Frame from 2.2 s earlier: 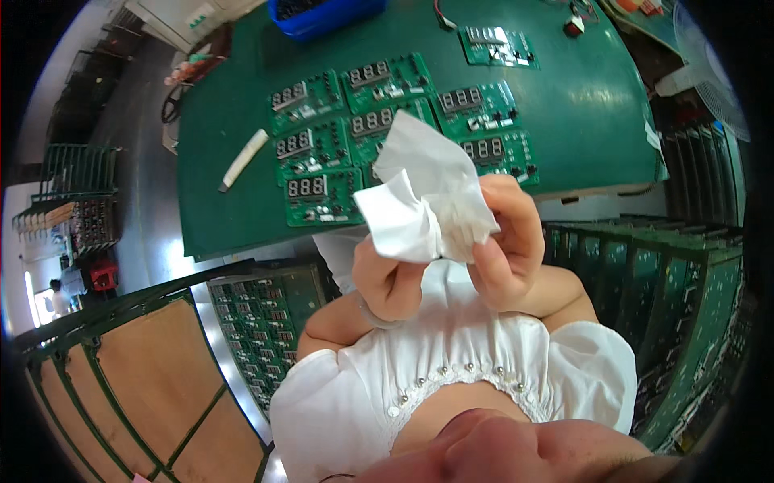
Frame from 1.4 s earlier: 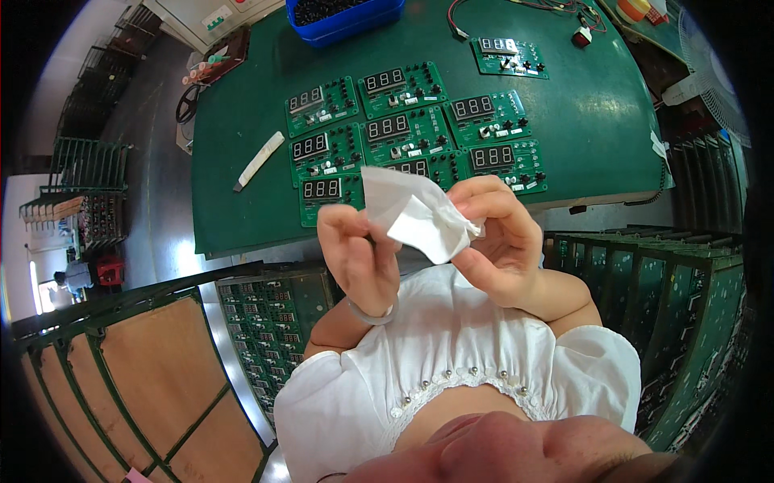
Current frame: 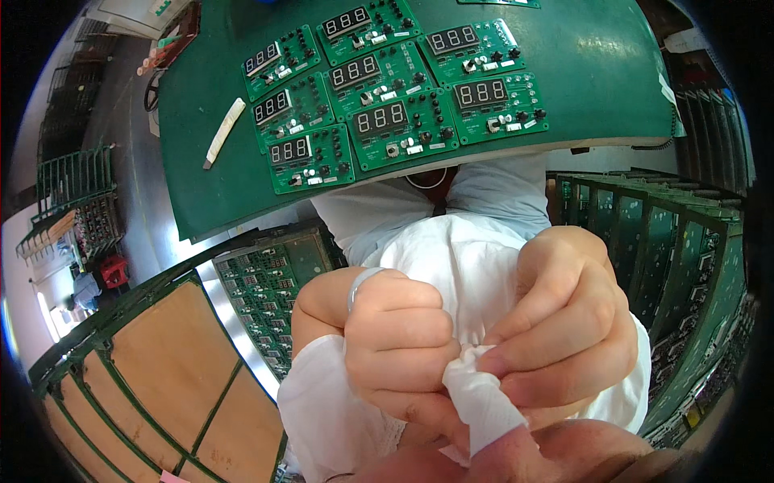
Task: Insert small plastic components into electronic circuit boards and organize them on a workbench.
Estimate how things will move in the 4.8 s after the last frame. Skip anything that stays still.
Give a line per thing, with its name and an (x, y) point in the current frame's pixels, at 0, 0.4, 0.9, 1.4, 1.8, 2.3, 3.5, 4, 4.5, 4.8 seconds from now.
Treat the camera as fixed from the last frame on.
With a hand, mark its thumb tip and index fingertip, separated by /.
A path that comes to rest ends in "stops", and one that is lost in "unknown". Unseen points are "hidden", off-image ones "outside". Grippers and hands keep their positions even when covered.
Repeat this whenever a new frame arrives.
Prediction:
white paper tissue: (481, 401) (454, 244) (417, 148) (431, 146) (423, 152) (415, 159) (431, 167) (474, 159) (594, 374) (605, 376)
left hand: (473, 421)/(460, 380) (440, 308)/(402, 255) (390, 188)/(373, 165) (434, 185)/(416, 174) (436, 190)/(415, 188) (422, 193)/(413, 185) (455, 200)/(425, 145) (434, 204)/(379, 139) (423, 203)/(381, 152) (435, 207)/(393, 156)
right hand: (491, 394)/(502, 408) (487, 244)/(496, 242) (461, 160)/(462, 134) (439, 159)/(457, 125) (456, 171)/(464, 151) (439, 199)/(460, 170) (442, 183)/(437, 125) (513, 156)/(471, 129) (617, 352)/(578, 364) (620, 361)/(596, 381)

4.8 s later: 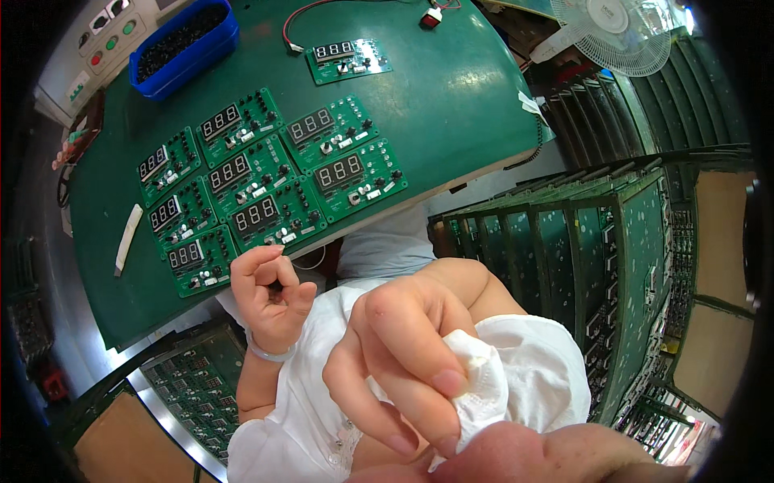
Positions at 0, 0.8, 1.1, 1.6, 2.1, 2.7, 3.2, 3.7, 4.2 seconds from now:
white paper tissue: (476, 386) (465, 362) (418, 212) (397, 220) (382, 241) (362, 211) (584, 84) (673, 34) outside
left hand: (315, 285)/(271, 246) (307, 284)/(261, 246) (319, 274)/(281, 240) (333, 266)/(310, 237) (356, 269)/(339, 259) (337, 235)/(338, 203) (406, 190)/(408, 161) (419, 203)/(416, 151) (370, 182)/(343, 178)
right hand: (492, 369)/(463, 393) (476, 330)/(442, 336) (461, 208)/(409, 189) (443, 214)/(395, 192) (407, 243)/(385, 217) (360, 227)/(373, 202) (569, 94)/(596, 92) (668, 35)/(679, 45) outside

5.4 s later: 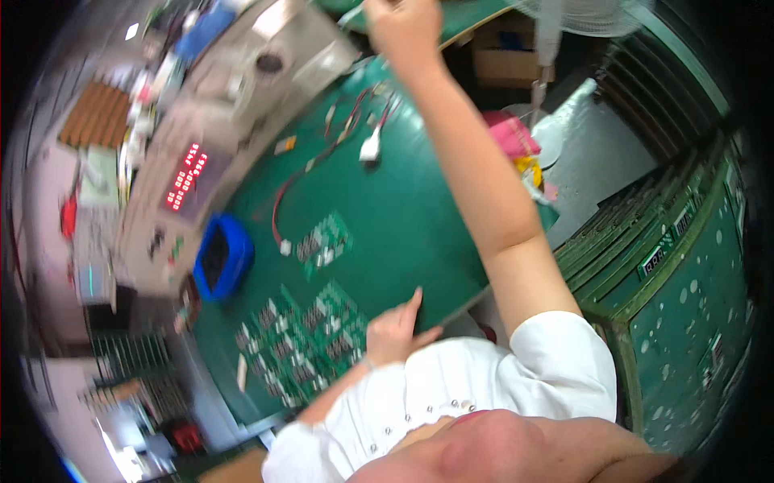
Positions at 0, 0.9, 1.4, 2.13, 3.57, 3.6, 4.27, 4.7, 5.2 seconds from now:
handful of small black plastic caps: hidden (342, 397) (278, 341) (276, 335) (285, 335) (285, 334) (273, 336) stops
small black plastic cap: hidden hidden hidden hidden (302, 329) (302, 329) (317, 316) (315, 313) (310, 320)
left hand: (438, 330)/(421, 290) (325, 386)/(352, 374) (271, 329)/(283, 322) (264, 332)/(284, 313) (283, 339)/(295, 317) (283, 339)/(295, 317) (263, 330)/(278, 335) (270, 330)/(279, 328) (279, 334)/(282, 330)
right hand: (374, 3)/outside (355, 399)/(343, 394) (293, 326)/(286, 325) (284, 323)/(271, 326) (295, 332)/(288, 329) (295, 332)/(288, 329) (307, 316)/(302, 314) (306, 313)/(302, 311) (306, 324)/(299, 322)

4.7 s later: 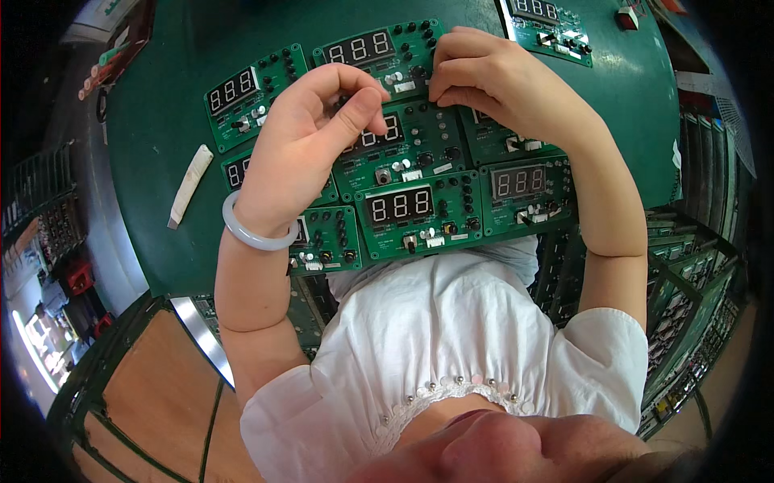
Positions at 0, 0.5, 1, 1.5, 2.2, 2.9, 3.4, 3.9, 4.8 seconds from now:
small black plastic cap: (433, 105) (428, 114) (414, 115) (418, 115) (410, 112) (402, 108) stops
small black plastic cap: hidden hidden hidden (380, 111) (398, 118) (439, 129) (434, 126) (442, 116) hidden
left hand: (376, 92)/(384, 98) (381, 112)/(386, 104) (379, 111)/(384, 100) (378, 109)/(384, 98) (391, 118)/(387, 94) (399, 132)/(399, 127) (398, 140)/(403, 123) (379, 141)/(393, 120) (378, 137)/(385, 125)
right hand: (448, 97)/(446, 90) (458, 117)/(450, 108) (464, 117)/(443, 108) (476, 128)/(457, 123) (429, 130)/(407, 96) (466, 136)/(462, 135) (469, 123)/(444, 128) (491, 114)/(475, 105) (441, 149)/(431, 129)

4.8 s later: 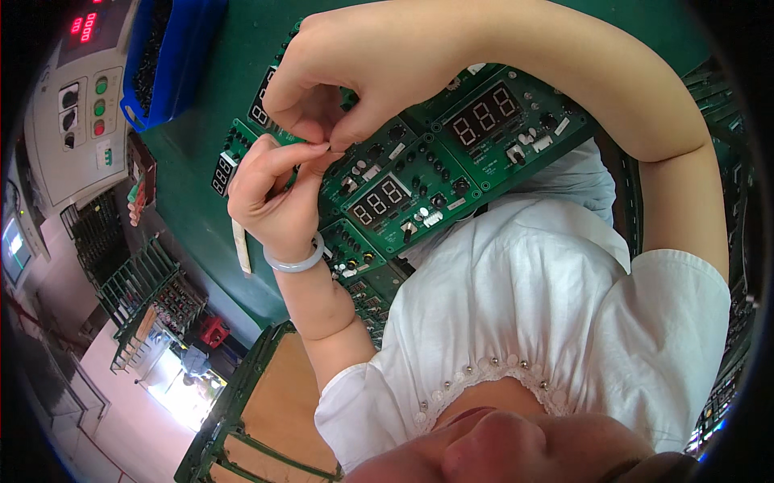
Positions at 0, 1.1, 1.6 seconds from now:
small black plastic cap: (330, 147) (375, 126) (373, 117)
left hand: (333, 150)/(318, 145) (229, 155)/(262, 153) (231, 154)/(263, 157)
right hand: (356, 144)/(338, 133) (388, 109)/(388, 99) (407, 98)/(408, 92)

